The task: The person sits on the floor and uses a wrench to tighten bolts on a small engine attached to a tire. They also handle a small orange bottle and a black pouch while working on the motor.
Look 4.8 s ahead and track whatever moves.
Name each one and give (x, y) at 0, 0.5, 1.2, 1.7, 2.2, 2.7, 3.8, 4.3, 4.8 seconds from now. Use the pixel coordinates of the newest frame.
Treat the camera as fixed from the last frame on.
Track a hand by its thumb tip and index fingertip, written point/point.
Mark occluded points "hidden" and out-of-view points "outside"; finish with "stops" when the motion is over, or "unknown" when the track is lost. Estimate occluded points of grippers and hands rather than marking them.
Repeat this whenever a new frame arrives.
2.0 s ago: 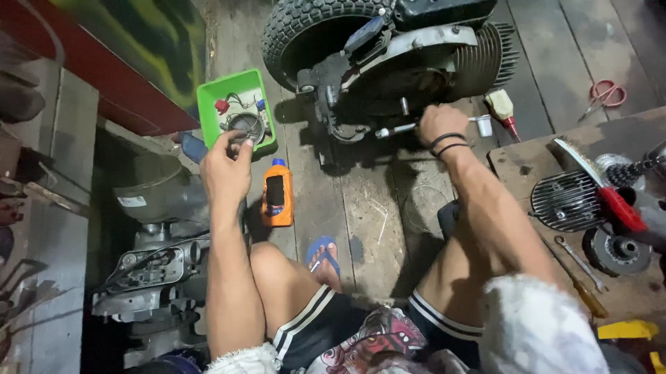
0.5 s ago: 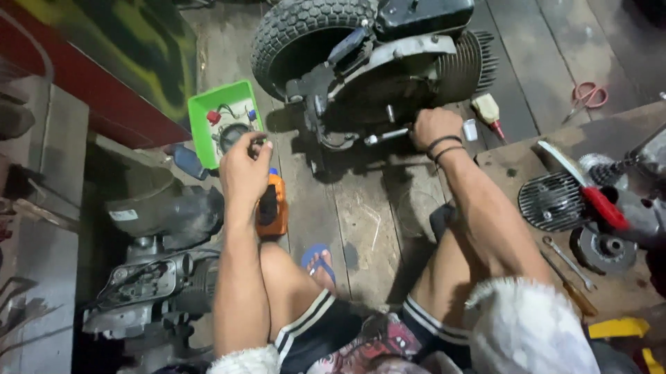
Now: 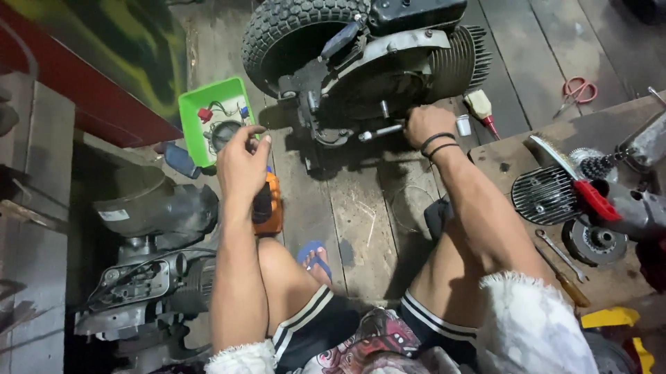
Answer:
left hand: (265, 141)/(263, 131) (266, 140)/(263, 133) (274, 138)/(270, 128) (277, 136)/(274, 127) (280, 135)/(277, 126) (281, 135)/(277, 126) (285, 136)/(282, 125) stops
right hand: (416, 122)/(421, 127) (417, 118)/(429, 121) (429, 119)/(435, 123) (423, 125)/(426, 130) (422, 121)/(424, 124) (402, 120)/(405, 124) (407, 118)/(408, 124) (416, 115)/(420, 125) (410, 115)/(407, 116)

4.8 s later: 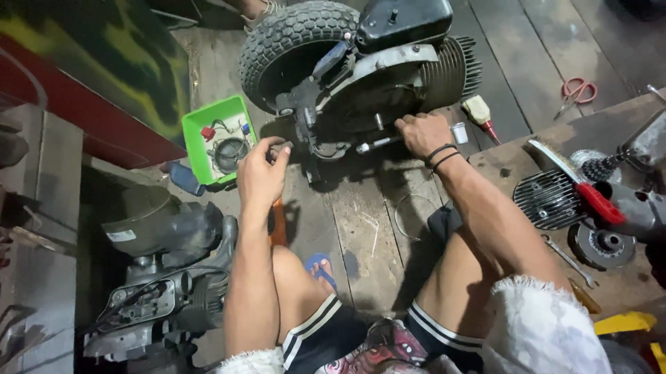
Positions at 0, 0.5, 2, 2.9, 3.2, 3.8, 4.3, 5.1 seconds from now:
left hand: (287, 153)/(283, 144) (286, 153)/(283, 144) (287, 152)/(284, 142) (294, 155)/(289, 144) (293, 160)/(288, 149) (297, 165)/(290, 154) (326, 154)/(322, 150) (339, 166)/(337, 158)
right hand: (406, 126)/(404, 127) (409, 124)/(410, 130) (406, 138)/(405, 140) (468, 143)/(473, 145) (439, 164)/(443, 167) (440, 137)/(445, 146) (443, 155)/(450, 149) (468, 138)/(471, 142)

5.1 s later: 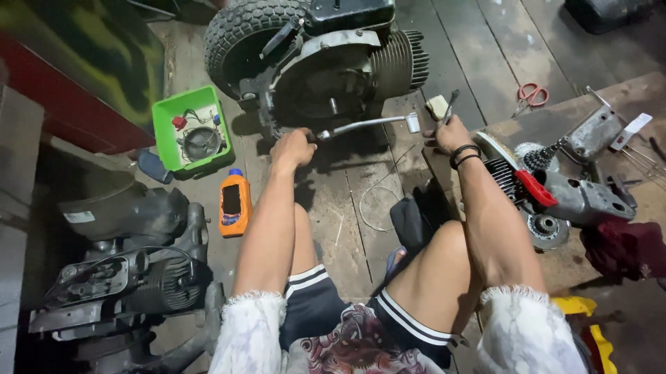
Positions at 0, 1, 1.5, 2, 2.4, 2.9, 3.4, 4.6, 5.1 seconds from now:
small metal wrench: (452, 105) (436, 103) (422, 102) (432, 110) (453, 132) (389, 173) (334, 215) stops
small orange bottle with blue cap: (234, 204) (234, 204) (234, 204) (234, 204) (234, 204) (234, 204) (242, 206) (231, 235) (226, 236)
left hand: (310, 146)/(310, 140) (275, 119)/(268, 116) (282, 112)/(276, 106) (276, 121)/(270, 115) (272, 131)/(269, 122) (201, 186)/(202, 175) (261, 236)/(228, 225) (253, 251)/(217, 255) (244, 258)/(211, 258)
right hand: (430, 123)/(434, 129) (430, 113)/(430, 114) (420, 110)/(421, 110) (428, 119)/(434, 117) (434, 135)/(438, 135) (389, 180)/(392, 183) (339, 220)/(350, 219) (346, 226)/(353, 219) (352, 228)/(354, 218)

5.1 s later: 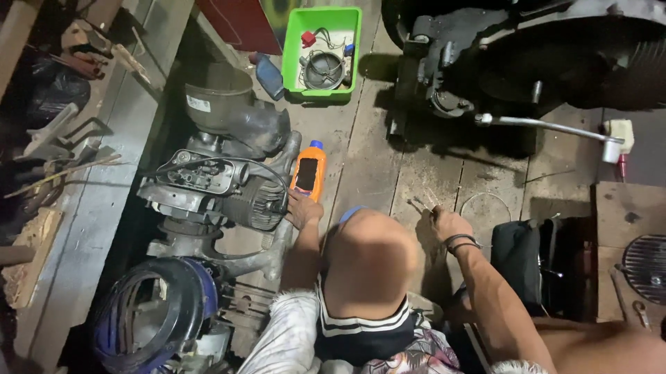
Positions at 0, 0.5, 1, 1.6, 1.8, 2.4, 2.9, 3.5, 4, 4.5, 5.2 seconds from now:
small metal wrench: (424, 206) (430, 194) (476, 140) (474, 128) (467, 125) (472, 123) (488, 124) (486, 127) (504, 126) (477, 124) (517, 121)
small orange bottle with blue cap: (308, 175) (304, 174) (323, 169) (312, 180) stops
left hand: (316, 203)/(287, 189) (333, 204)/(308, 185) (341, 168)/(331, 146) (432, 113)/(428, 90) (421, 107)/(418, 86) (430, 115)/(425, 98) (437, 112)/(429, 98) (435, 121)/(430, 107) (431, 124)/(429, 108) (426, 130)/(427, 112) (414, 131)/(413, 117)
right hand: (435, 223)/(440, 213) (436, 205)/(441, 203) (483, 157)/(478, 157) (477, 135)/(482, 138) (471, 137)/(474, 144) (479, 137)/(482, 140) (493, 138)/(495, 140) (490, 138)/(492, 140) (507, 138)/(510, 136) (485, 137)/(487, 138) (515, 137)/(516, 135)

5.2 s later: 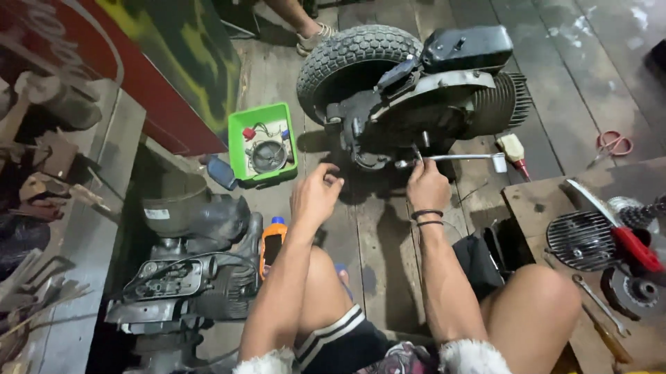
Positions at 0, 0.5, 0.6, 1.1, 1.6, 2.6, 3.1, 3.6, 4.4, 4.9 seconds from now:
small metal wrench: (417, 154) (393, 171) (419, 169) (395, 171) (393, 171) hidden hidden hidden (361, 177) (441, 181)
left hand: (339, 183)/(336, 173) (344, 184)/(341, 181) (343, 185)/(341, 186) (353, 200)/(354, 197) (381, 172)/(382, 170) (331, 123)/(331, 121) (338, 142)/(342, 138) (340, 137)/(341, 135) (348, 182)/(340, 176) (418, 179)/(409, 176)
right hand: (420, 166)/(422, 164) (401, 181)/(406, 180) (421, 179)/(425, 176) (407, 181)/(403, 177) (389, 183)/(389, 190) (406, 204)/(409, 197) (406, 202)/(406, 193) (403, 207)/(405, 198) (414, 208)/(417, 197) (485, 240)/(490, 233)

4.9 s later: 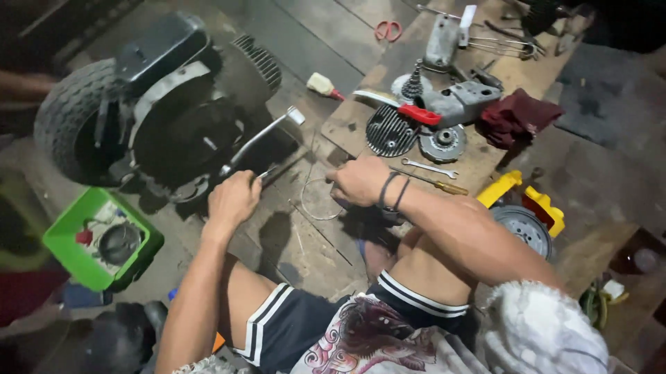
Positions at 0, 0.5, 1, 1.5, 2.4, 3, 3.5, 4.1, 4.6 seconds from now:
small metal wrench: (266, 175) (356, 135) (367, 129) (367, 129) hidden hidden hidden hidden hidden
gray metal engine cover: (442, 42) (442, 42) (451, 30) outside outside outside outside outside outside
left hand: (257, 182)/(254, 183) (353, 149)/(346, 147) (350, 142)/(340, 133) (337, 116)/(327, 103) outside outside outside outside outside
right hand: (336, 192)/(340, 182) (460, 44)/(472, 41) (432, 52)/(464, 36) outside outside (130, 362)/(139, 339) outside/(120, 372) outside outside

